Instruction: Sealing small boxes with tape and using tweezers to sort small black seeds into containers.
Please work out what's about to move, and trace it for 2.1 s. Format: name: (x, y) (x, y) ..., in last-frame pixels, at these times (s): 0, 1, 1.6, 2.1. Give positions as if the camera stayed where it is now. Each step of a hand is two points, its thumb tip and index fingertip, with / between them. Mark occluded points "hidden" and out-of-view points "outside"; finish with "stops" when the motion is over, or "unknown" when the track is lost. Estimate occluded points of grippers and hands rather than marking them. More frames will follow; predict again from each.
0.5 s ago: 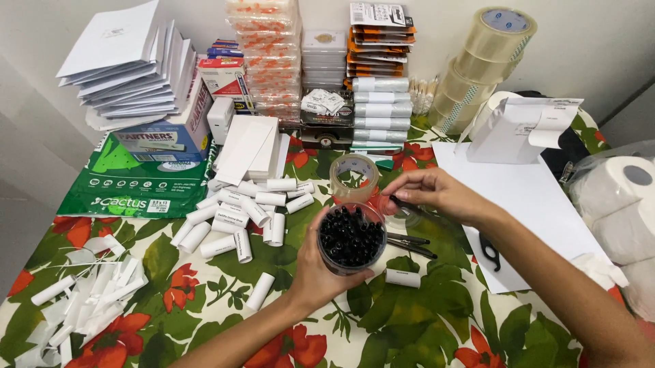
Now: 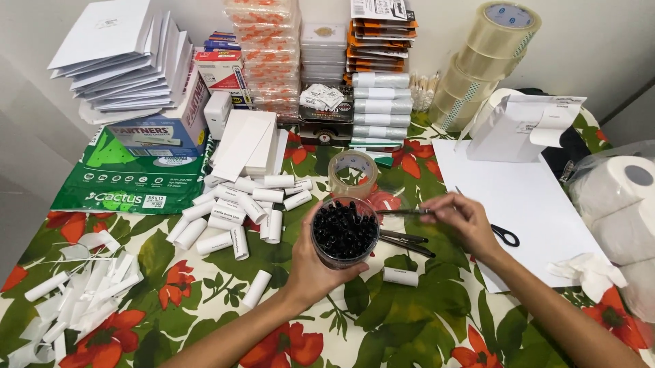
right hand: (435, 214)/(430, 214) (410, 247)/(407, 240) (404, 259)/(409, 243) (411, 259)/(408, 236)

